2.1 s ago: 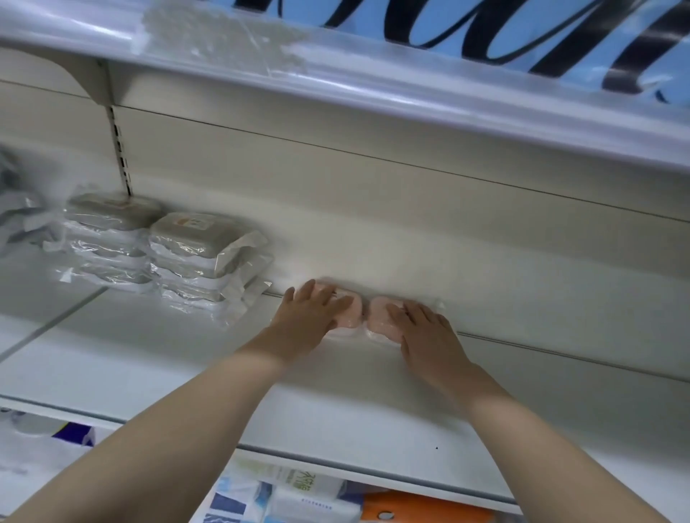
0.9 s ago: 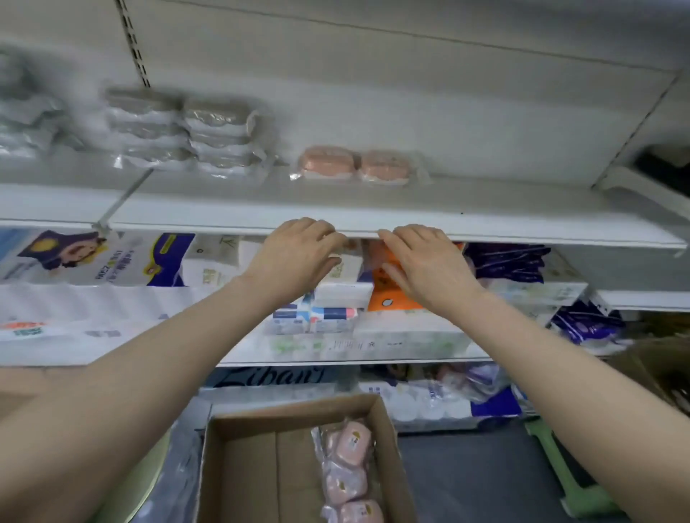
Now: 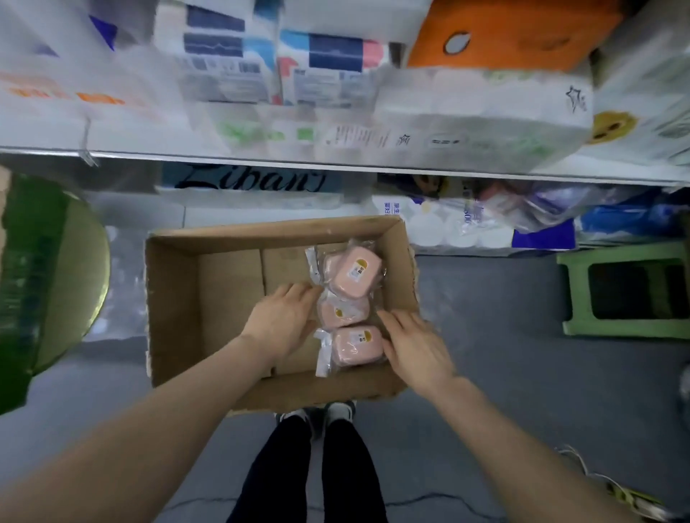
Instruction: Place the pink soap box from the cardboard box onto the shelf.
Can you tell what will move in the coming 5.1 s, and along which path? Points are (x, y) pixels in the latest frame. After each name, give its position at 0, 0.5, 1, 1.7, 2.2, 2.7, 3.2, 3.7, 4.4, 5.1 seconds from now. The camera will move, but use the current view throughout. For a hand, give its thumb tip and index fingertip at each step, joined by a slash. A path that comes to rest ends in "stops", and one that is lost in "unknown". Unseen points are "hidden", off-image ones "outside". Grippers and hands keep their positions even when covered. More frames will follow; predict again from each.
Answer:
pink soap box: (357, 271) (363, 268) (273, 310) (264, 308) (236, 284) (165, 187) hidden hidden hidden hidden
pink soap box: (344, 310) (344, 310) (341, 304) (331, 298) (342, 267) (419, 156) hidden hidden hidden hidden
left hand: (314, 321)/(320, 285) (365, 296)/(356, 251) (275, 340)/(260, 292) (270, 335)/(250, 295) (257, 313)/(225, 261) (212, 262)/(162, 124) unknown
right hand: (384, 346)/(379, 313) (384, 341)/(378, 320) (358, 327)/(345, 302) (338, 323)/(336, 279) (346, 297)/(362, 236) (400, 231)/(470, 81) unknown

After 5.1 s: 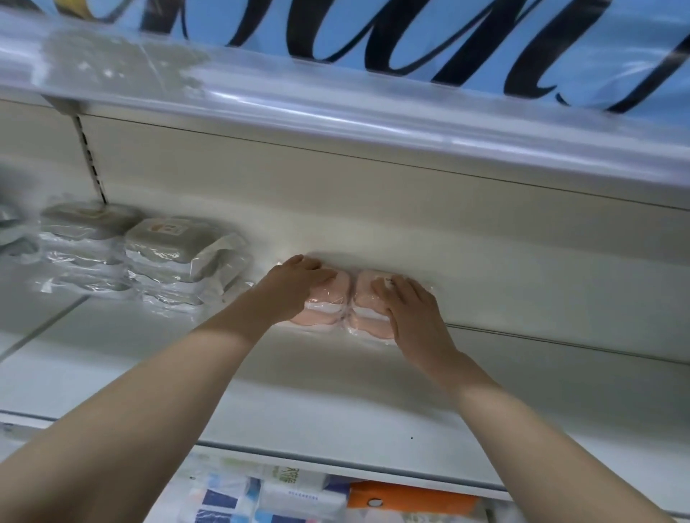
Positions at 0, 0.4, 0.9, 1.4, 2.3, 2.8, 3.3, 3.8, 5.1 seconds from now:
left hand: (297, 295)/(330, 277) (296, 298)/(324, 264) (308, 313)/(318, 283) (250, 449)/(269, 407) outside outside outside outside outside
right hand: (395, 315)/(379, 289) (383, 316)/(375, 288) (386, 326)/(385, 291) (364, 469)/(368, 414) outside outside outside outside outside

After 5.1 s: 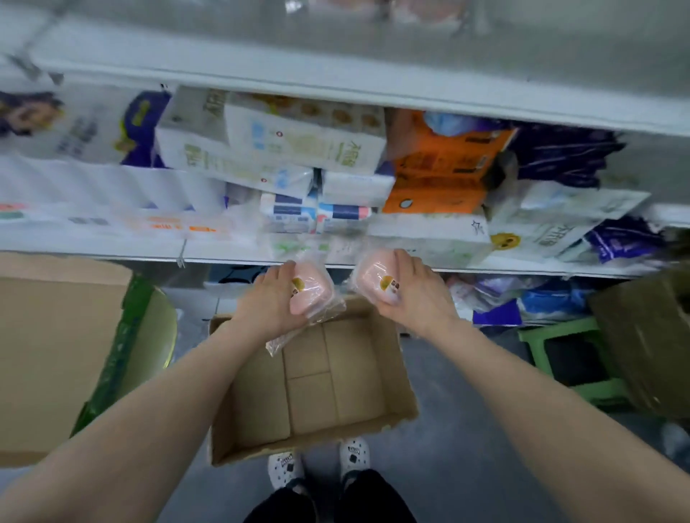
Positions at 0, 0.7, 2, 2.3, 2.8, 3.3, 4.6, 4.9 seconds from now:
pink soap box: (304, 288) (365, 44) outside outside outside outside outside outside
pink soap box: (381, 278) (531, 3) outside outside outside outside outside outside
left hand: (316, 315)/(294, 268) (366, 102)/outside outside outside outside outside outside outside
right hand: (377, 302)/(397, 257) (522, 63)/outside outside outside outside (429, 5)/outside outside outside

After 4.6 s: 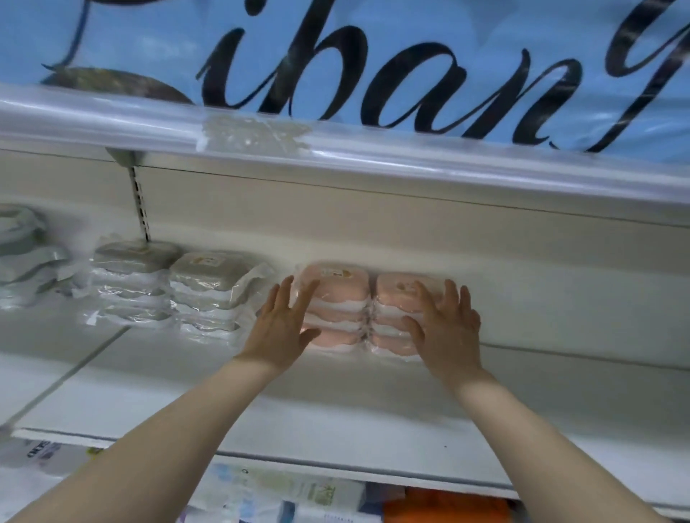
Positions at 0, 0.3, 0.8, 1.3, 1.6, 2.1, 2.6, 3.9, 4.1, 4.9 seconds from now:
left hand: (316, 328)/(312, 278) (324, 302)/(325, 266) (322, 303)/(323, 267) (306, 318)/(307, 280) (204, 330)/(206, 281) (114, 315)/(103, 252) (121, 312)/(128, 251) outside outside outside
right hand: (409, 317)/(420, 287) (416, 310)/(414, 283) (414, 318)/(422, 290) (375, 305)/(380, 275) (268, 316)/(277, 281) (199, 344)/(206, 279) (216, 330)/(202, 267) (30, 375)/(46, 311) outside outside

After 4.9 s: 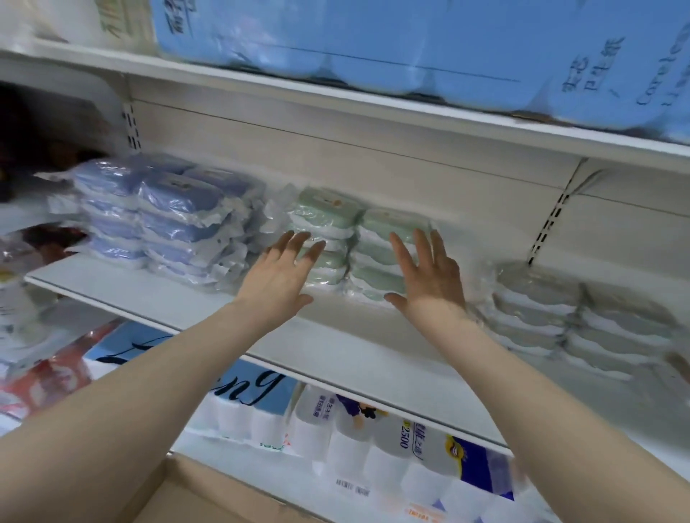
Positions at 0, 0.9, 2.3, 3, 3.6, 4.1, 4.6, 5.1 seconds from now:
left hand: (311, 294)/(319, 236) (310, 260)/(321, 198) (315, 263)/(335, 208) (302, 267)/(320, 219) (136, 273)/(157, 224) (46, 272)/(46, 196) (89, 234)/(94, 159) (119, 226)/(114, 158)
right hand: (386, 288)/(398, 230) (370, 278)/(389, 218) (394, 284)/(401, 224) (382, 290)/(388, 229) (210, 288)/(214, 219) (142, 272)/(137, 195) (157, 254)/(165, 183) (171, 241)/(163, 173)

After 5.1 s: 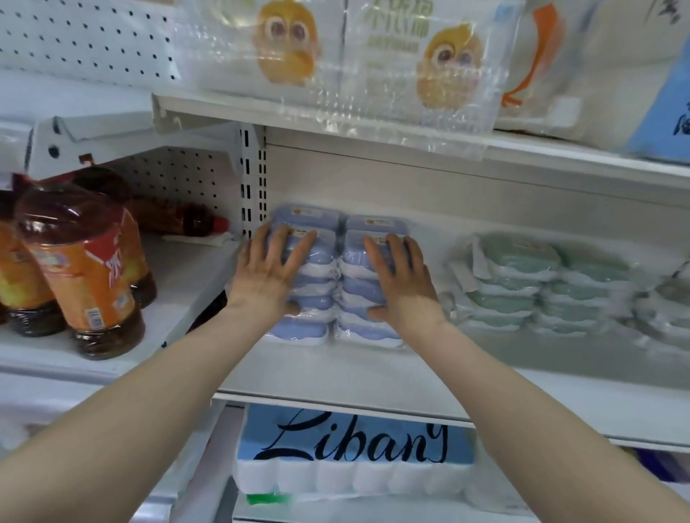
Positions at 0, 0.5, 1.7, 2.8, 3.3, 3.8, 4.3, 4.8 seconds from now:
left hand: (302, 306)/(308, 230) (296, 335)/(325, 261) (310, 263)/(317, 233) (343, 323)/(371, 256) (354, 315)/(388, 250) (351, 326)/(382, 252) (331, 306)/(312, 232) (319, 299)/(321, 236)
right hand: (369, 313)/(371, 241) (377, 337)/(375, 259) (367, 273)/(370, 246) (432, 299)/(445, 261) (390, 321)/(414, 306) (393, 322)/(421, 252) (386, 288)/(394, 247) (365, 281)/(379, 244)

